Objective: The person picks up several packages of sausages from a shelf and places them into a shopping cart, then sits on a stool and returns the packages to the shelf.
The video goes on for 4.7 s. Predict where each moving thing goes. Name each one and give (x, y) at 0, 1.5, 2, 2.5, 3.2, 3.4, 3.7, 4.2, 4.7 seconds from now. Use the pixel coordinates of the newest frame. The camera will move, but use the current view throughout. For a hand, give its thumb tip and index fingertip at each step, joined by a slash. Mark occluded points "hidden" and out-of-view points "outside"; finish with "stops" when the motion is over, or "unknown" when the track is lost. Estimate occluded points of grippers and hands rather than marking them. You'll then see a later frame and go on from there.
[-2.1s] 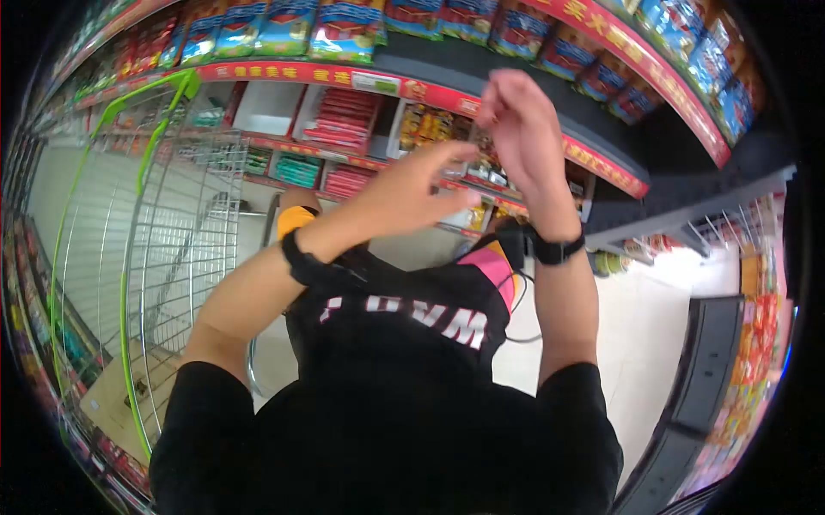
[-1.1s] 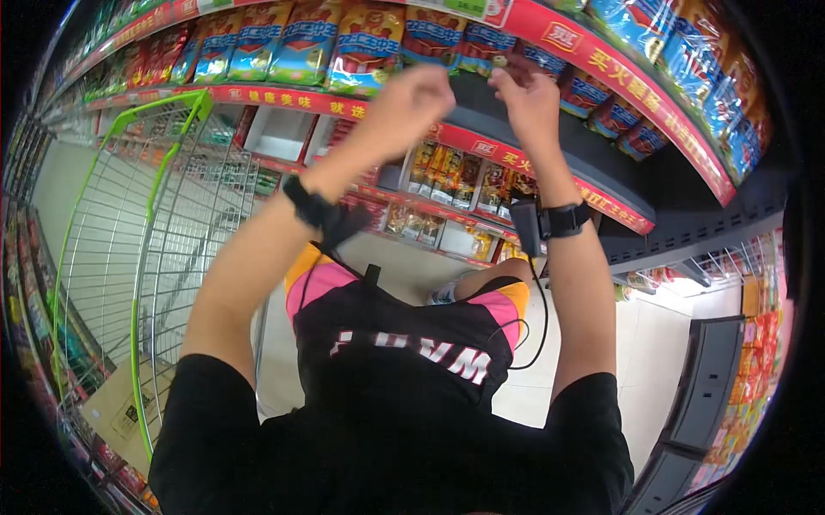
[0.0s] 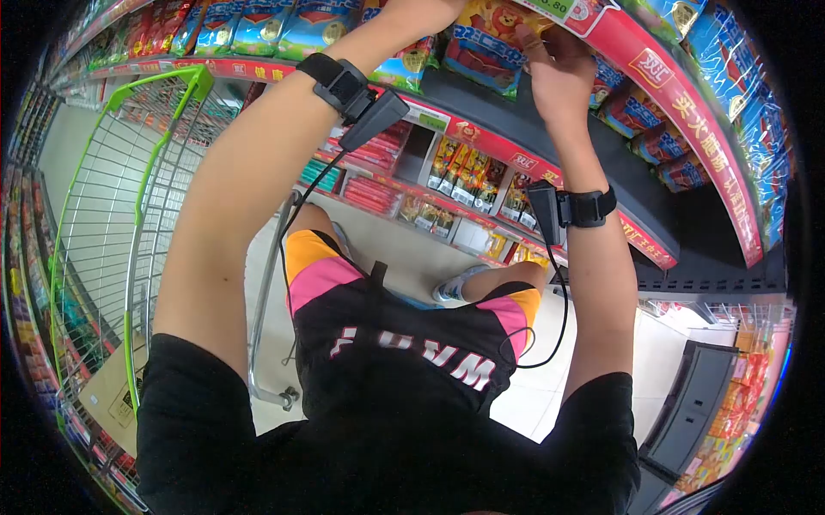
orange and blue sausage pack: (487, 45) (474, 52) (464, 51) (464, 48) (467, 47) stops
orange and blue sausage pack: hidden (528, 48) (532, 50) (532, 50) (532, 50) (532, 50) (532, 48) (548, 69) (543, 87)
orange and blue sausage pack: (606, 80) (606, 80) (565, 79) (561, 77) (580, 73) (574, 75) (606, 77) stops
left hand: outside (469, 73)/(474, 30) (478, 105)/(495, 72) (480, 106)/(495, 71) (481, 105)/(496, 72) (481, 106)/(497, 71) (482, 108)/(499, 72) (482, 109)/(496, 71) (488, 110)/(495, 67)
right hand: (524, 24)/(526, 21) (543, 37)/(554, 21) (545, 22)/outside (551, 26)/(564, 10) (603, 51)/(617, 41) (578, 41)/(593, 26) (547, 36)/(555, 23) (583, 55)/(591, 50) (575, 81)/(575, 85)

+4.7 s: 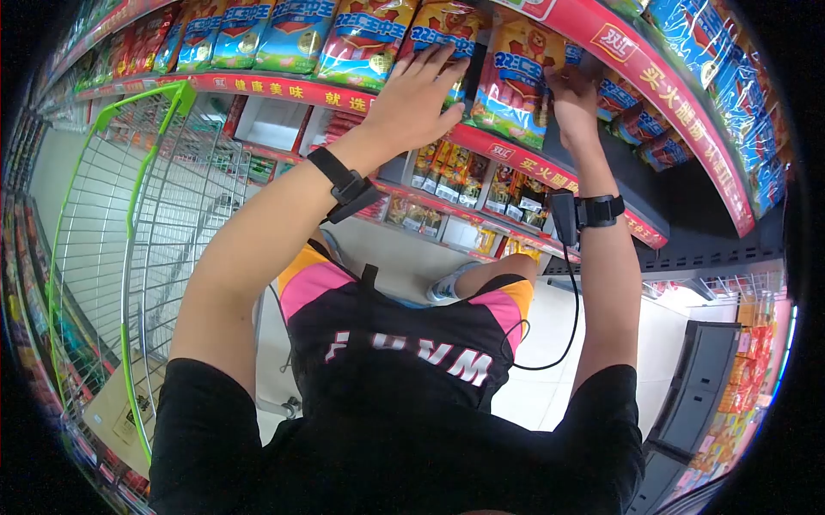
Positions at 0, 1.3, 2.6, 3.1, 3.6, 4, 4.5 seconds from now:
orange and blue sausage pack: (571, 57) (561, 57) (582, 120) stops
orange and blue sausage pack: (641, 125) (641, 125) (641, 125) (632, 130) (633, 133) (628, 130) (624, 128)
left hand: (460, 103)/(464, 60) (530, 138)/(546, 111) (560, 163)/(562, 111) (546, 146)/(560, 118) (545, 154)/(561, 122) (544, 155)/(563, 122) unknown
right hand: (546, 67)/(546, 71) (544, 64)/(567, 42) (570, 147)/(579, 121) (631, 88)/(644, 66) (637, 100)/(652, 80) (638, 88)/(648, 76) (627, 86)/(637, 71)

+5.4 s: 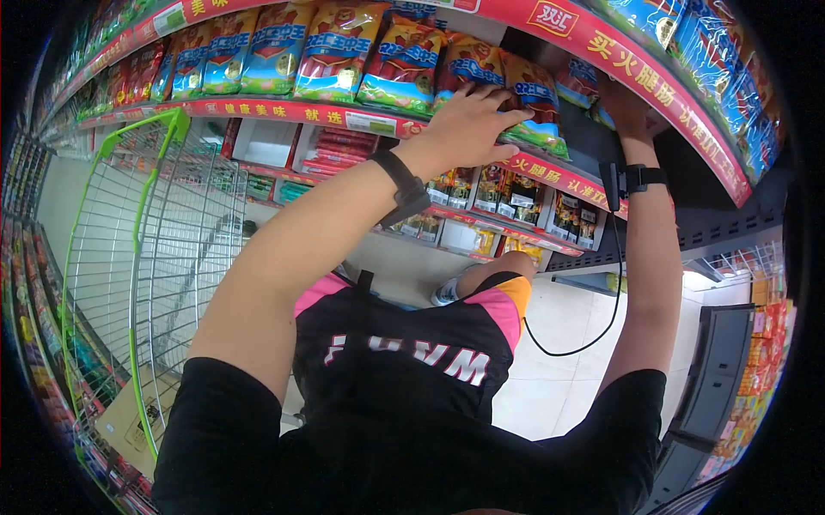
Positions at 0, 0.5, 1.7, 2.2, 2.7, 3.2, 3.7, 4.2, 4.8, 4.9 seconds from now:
orange and blue sausage pack: (404, 66) (404, 66) (416, 78) (410, 70) (406, 59) (404, 76) (390, 78) (391, 67) (397, 59) (398, 60)
orange and blue sausage pack: (469, 76) (469, 76) (472, 85) (470, 81) (477, 77) (472, 90) (461, 89) (444, 76) (409, 53) (409, 53)
orange and blue sausage pack: (535, 103) (534, 103) (557, 112) (555, 114) (555, 114) (555, 114) (555, 114) (555, 114) (526, 110) (533, 111)
orange and blue sausage pack: (603, 112) (621, 106) stops
left hand: (515, 150)/(530, 111) (515, 152)/(528, 112) (449, 33)/(452, 27) (433, 19)/(427, 10) (402, 17)/(401, 8) (379, 71)/(390, 61) (386, 68)/(404, 42) (396, 38)/(408, 12) (392, 19)/outside (395, 24)/outside
right hand: (598, 63)/(605, 47) (542, 98)/(552, 76) (572, 116)/(575, 89) (451, 85)/(489, 45) (491, 74)/(516, 47) (472, 69)/(479, 70) (474, 65)/(484, 54) (430, 36)/(429, 23) (514, 73)/(521, 54) (531, 91)/(545, 67)

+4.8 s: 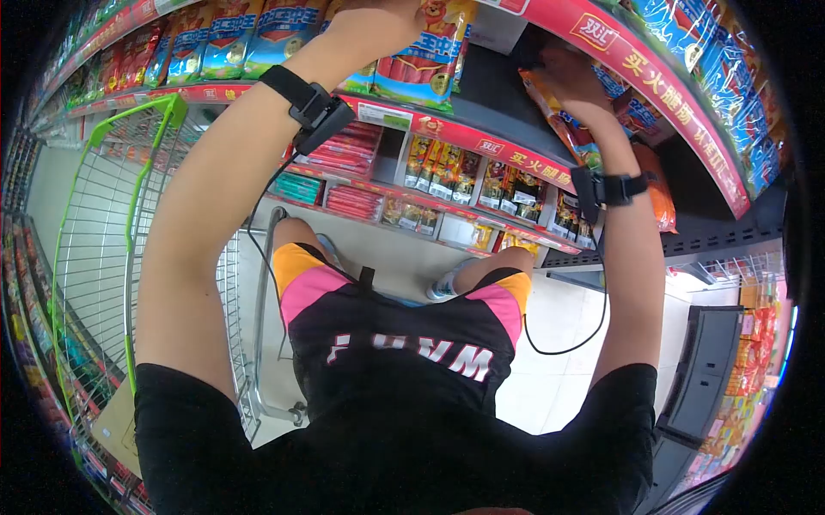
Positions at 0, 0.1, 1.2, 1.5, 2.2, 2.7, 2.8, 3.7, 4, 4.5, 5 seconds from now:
orange and blue sausage pack: (424, 51) (423, 52) (517, 77) (515, 76) (517, 76) (507, 77) (503, 75) (506, 73) stops
orange and blue sausage pack: (563, 120) (567, 120) (611, 97) (597, 90) hidden hidden hidden hidden hidden hidden hidden
orange and blue sausage pack: (639, 113) (639, 113) (639, 113) (639, 113) (639, 113) (639, 113) (639, 113) (639, 113) (624, 119) (608, 106) (604, 115)
left hand: (418, 10)/outside (420, 15)/outside (545, 51)/(519, 25) (538, 52)/(512, 16) (526, 65)/(499, 23) (515, 55)/(489, 13) (508, 53)/(484, 12) (523, 91)/(523, 47) (508, 126)/(528, 89) (543, 162)/(567, 134) (618, 80)/(600, 49)
right hand: (533, 74)/(540, 56) (549, 93)/(563, 70) (609, 74)/(620, 63) (596, 63)/(613, 52) (510, 32)/(511, 18) (515, 40)/(508, 30) (520, 46)/(514, 34) (532, 54)/(526, 50) (625, 83)/(642, 75) (611, 89)/(628, 73) (594, 102)/(611, 80)

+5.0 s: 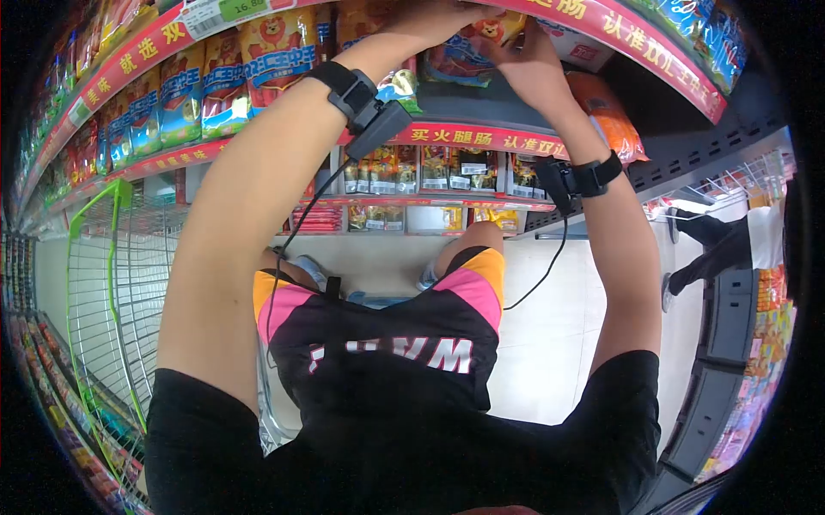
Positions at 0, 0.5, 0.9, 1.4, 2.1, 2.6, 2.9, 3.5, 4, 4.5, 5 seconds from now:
orange and blue sausage pack: (469, 51) (478, 54) (482, 62) (485, 64) (482, 66) (471, 62) (467, 66) stops
left hand: (493, 6)/outside (511, 21)/(497, 1) (492, 14)/outside (504, 27)/outside (487, 21)/outside (460, 8)/outside (475, 17)/(463, 0) outside unknown
right hand: (473, 43)/(494, 11) (600, 167)/(613, 115) (629, 128)/(627, 103) (573, 6)/outside (486, 44)/(479, 32) (521, 30)/(509, 38) (484, 49)/(491, 46) (417, 247)/(418, 233) (452, 285)/(478, 244) (446, 280)/(467, 242) (444, 276)/(464, 236)

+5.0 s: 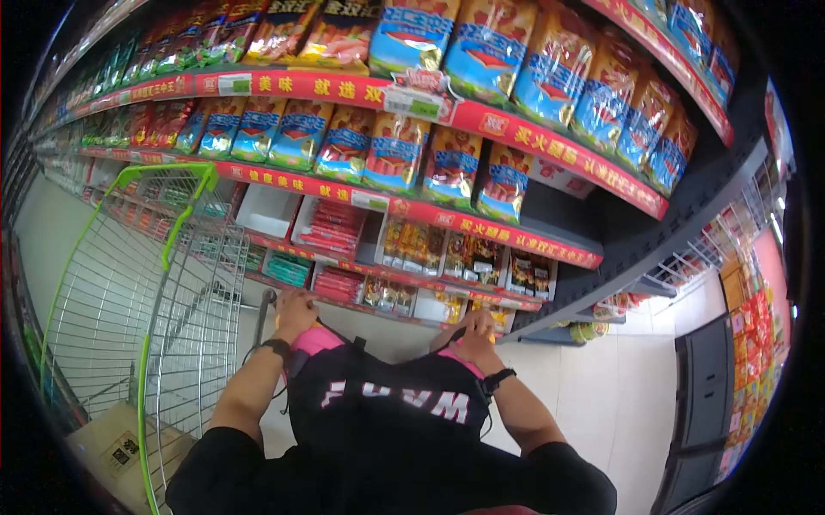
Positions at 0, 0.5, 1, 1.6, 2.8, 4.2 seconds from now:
orange and blue sausage pack: (504, 183) (504, 183) (504, 183) (504, 183) (510, 176) (551, 197)
left hand: (313, 309)/(314, 302) (312, 296)/(314, 290) (313, 290)/(313, 287) (315, 285)/(313, 285) (516, 199)/(498, 163) (461, 177)/(446, 147)
right hand: (449, 345)/(469, 316) (455, 334)/(475, 311) (456, 325)/(470, 307) (459, 320)/(471, 304) (520, 191)/(529, 180) (478, 178)/(485, 173)

